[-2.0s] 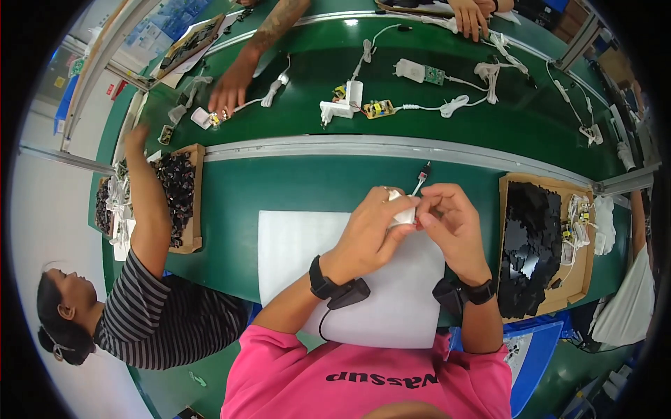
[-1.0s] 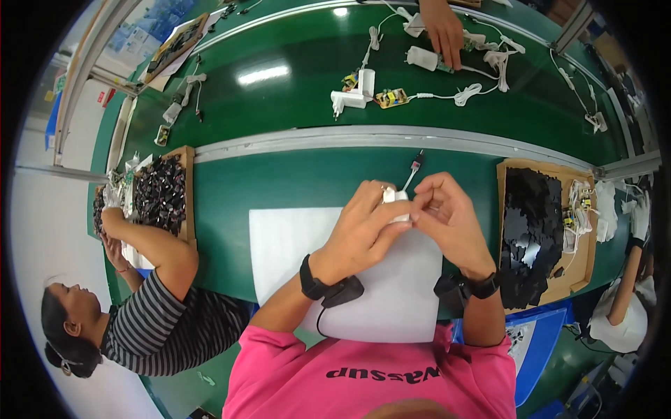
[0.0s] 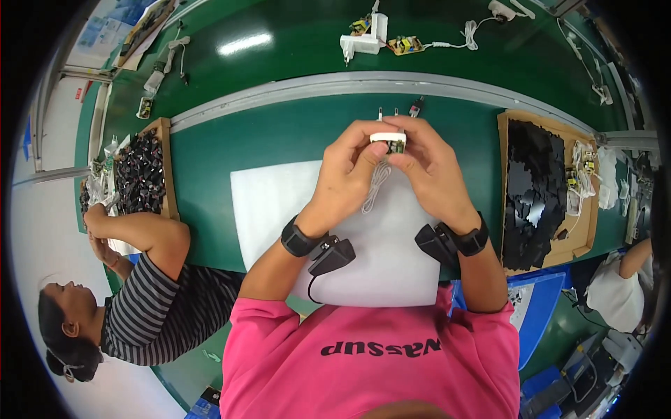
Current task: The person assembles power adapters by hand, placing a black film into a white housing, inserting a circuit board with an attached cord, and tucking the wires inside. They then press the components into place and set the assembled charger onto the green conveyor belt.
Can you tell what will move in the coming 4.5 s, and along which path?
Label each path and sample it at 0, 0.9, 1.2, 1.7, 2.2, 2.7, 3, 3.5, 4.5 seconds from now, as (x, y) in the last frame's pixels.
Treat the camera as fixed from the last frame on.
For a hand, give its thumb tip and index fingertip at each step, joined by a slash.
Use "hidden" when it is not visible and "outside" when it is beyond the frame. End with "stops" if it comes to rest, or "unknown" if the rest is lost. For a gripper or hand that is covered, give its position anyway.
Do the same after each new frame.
white power adapter with circuit board and cord: (388, 142) (390, 143) (385, 134) (384, 135) (379, 140) outside outside outside outside
white power adapter with circuit board and cord: (360, 43) (360, 43) (360, 43) (360, 43) (360, 43) (360, 43) (360, 43) (470, 18) (369, 136)
left hand: (385, 146)/(395, 132) (384, 148)/(389, 127) (378, 142)/(379, 120) (388, 149)/(391, 119) (394, 154)/(395, 114) (345, 116)/(381, 94) (341, 111)/(359, 85) (370, 128)/(384, 104) (358, 141)/(343, 92)
right hand: (392, 157)/(387, 121) (389, 156)/(391, 129) (395, 149)/(392, 129) (406, 148)/(397, 131) (404, 155)/(396, 128) outside outside (485, 23)/(476, 18) (393, 151)/(391, 99)

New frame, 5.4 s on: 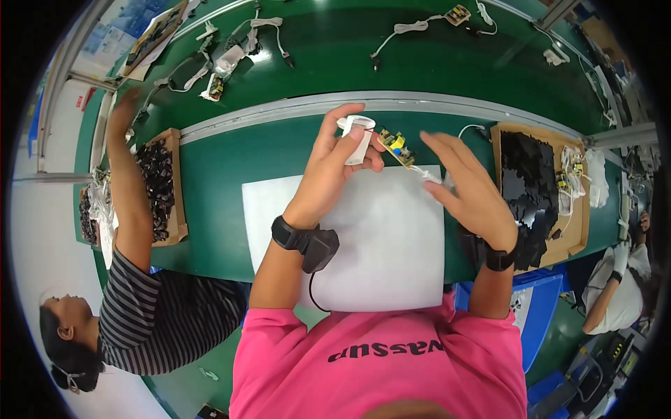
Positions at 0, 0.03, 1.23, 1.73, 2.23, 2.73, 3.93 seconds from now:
white power adapter with circuit board and cord: (358, 138) (358, 138) (313, 143) (371, 155) (364, 154) (347, 143) (352, 163)
black insulating film: hidden hidden hidden hidden hidden (346, 142) (356, 167)
left hand: (358, 127)/(359, 105) (359, 128)/(360, 107) (307, 145)/(333, 120) (371, 153)/(377, 137) (368, 155)/(371, 134) (351, 151)/(349, 127) (343, 147)/(363, 137)
right hand: (441, 165)/(436, 140) (433, 164)/(429, 137) (441, 229)/(438, 183) (507, 157)/(507, 145) (449, 181)/(446, 160) (368, 169)/(358, 134) (381, 161)/(361, 144)

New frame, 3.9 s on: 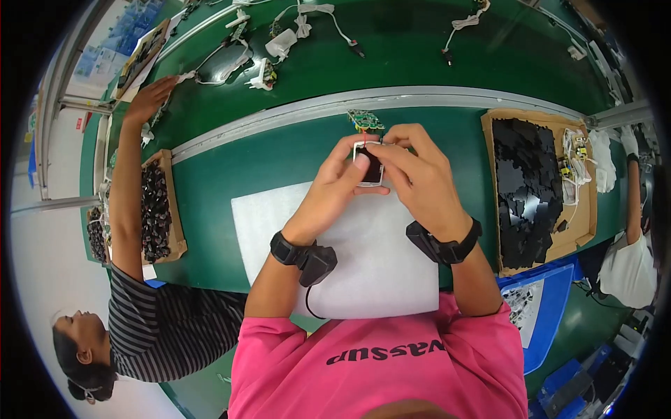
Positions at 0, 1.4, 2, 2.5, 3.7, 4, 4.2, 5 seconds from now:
white power adapter with circuit board and cord: (368, 163) (376, 173) (336, 140) (288, 138) (355, 166) (351, 149) (351, 151) (342, 154)
black insulating film: (370, 168) (375, 171) (325, 147) (275, 126) (349, 149) hidden hidden hidden
left hand: (356, 148)/(374, 137) (377, 177)/(386, 162) (326, 130)/(325, 112) (273, 130)/(276, 110) (347, 156)/(354, 127) (336, 149)/(346, 124) (335, 149)/(340, 126) (320, 154)/(343, 142)
right hand: (394, 159)/(374, 144) (412, 157)/(393, 133) (370, 198)/(355, 173) (365, 185)/(347, 166) (381, 181)/(365, 164) (369, 186)/(357, 161) (367, 181)/(359, 156) (367, 188)/(342, 160)

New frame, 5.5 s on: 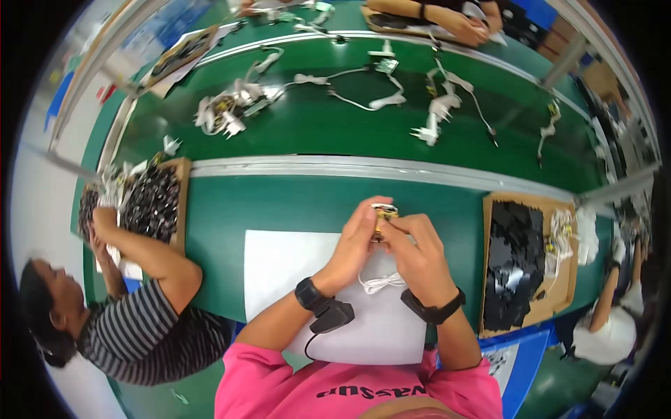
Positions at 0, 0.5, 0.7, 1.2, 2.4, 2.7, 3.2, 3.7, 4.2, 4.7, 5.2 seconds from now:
white power adapter with circuit board and cord: (384, 218) (382, 213) (380, 214) (378, 227) (370, 228) (367, 222) (358, 213) (362, 223) (363, 224) (359, 220) (357, 210)
left hand: (365, 204)/(384, 198) (369, 202)/(391, 197) (367, 202)/(389, 196) (378, 229)/(392, 216) (367, 228)/(376, 218) (362, 217)/(373, 208) (357, 218)/(362, 202) (373, 241)/(381, 216) (367, 238)/(371, 215) (356, 226)/(363, 208) (354, 214)/(361, 194)
right hand: (391, 241)/(382, 224) (391, 233)/(379, 215) (389, 234)/(378, 215) (398, 226)/(401, 201) (387, 231)/(396, 205) (386, 230)/(386, 214) (383, 233)/(382, 202) (382, 234)/(385, 202) (369, 238)/(369, 196) (369, 232)/(363, 199) (365, 220)/(367, 199)

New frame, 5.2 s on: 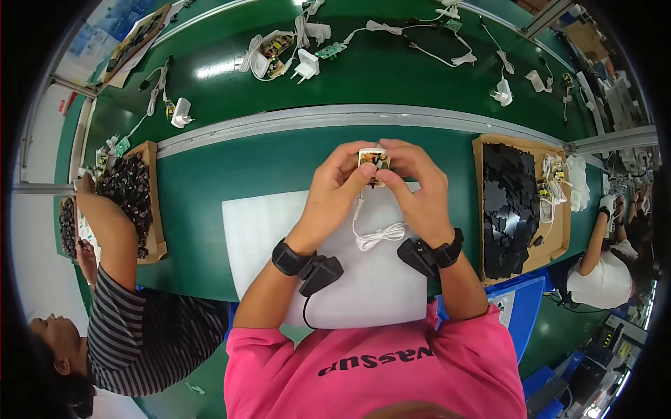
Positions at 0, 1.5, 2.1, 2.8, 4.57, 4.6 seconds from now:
white power adapter with circuit board and cord: (373, 162) (350, 157) (500, 74) hidden hidden hidden
white power adapter with circuit board and cord: (307, 65) (307, 65) (307, 65) (317, 57) (258, 223) (262, 224)
left hand: (372, 167)/(374, 146) (355, 166)/(353, 136) (344, 162)/(356, 141) (339, 176)/(349, 162) (313, 214)/(320, 168) (309, 217)/(316, 170)
right hand: (383, 173)/(383, 151) (379, 186)/(382, 147) (514, 84)/(509, 57) (359, 71)/(357, 48) (334, 216)/(313, 182) (330, 218)/(310, 188)

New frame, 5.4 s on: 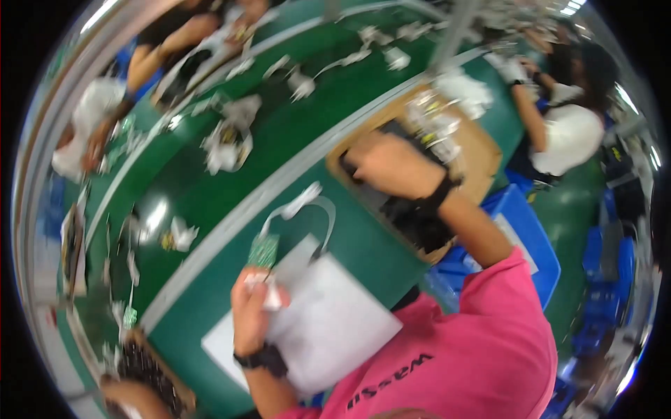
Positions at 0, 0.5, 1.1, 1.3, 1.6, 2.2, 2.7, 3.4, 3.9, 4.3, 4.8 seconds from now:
white power adapter with circuit board and cord: (267, 290) (259, 280) (235, 294) (228, 300) (227, 301) (233, 294) (239, 294) (223, 296) (195, 309) (201, 317) (190, 323)
black insulating film: (349, 164) (304, 203) (264, 201) (245, 249) (253, 279) (261, 281) (262, 282) (252, 275) (221, 277) (228, 283) (225, 285)
left hand: (261, 279)/(267, 272) (247, 267)/(258, 263) (232, 264)/(259, 253) (226, 267)/(262, 254) (219, 270)/(260, 251) (224, 273)/(259, 251) (259, 276)/(264, 260) (254, 282)/(251, 270) (218, 281)/(212, 266) (227, 287)/(219, 269) (222, 285)/(219, 267)
right hand: (356, 180)/(351, 169) (348, 201)/(337, 194) (257, 213)/(243, 203) (263, 245)/(241, 225) (264, 261)/(243, 259) (273, 262)/(249, 265) (280, 264)/(239, 228) (282, 266)/(261, 259) (268, 305)/(240, 299) (260, 294)/(234, 294) (251, 289)/(225, 292)

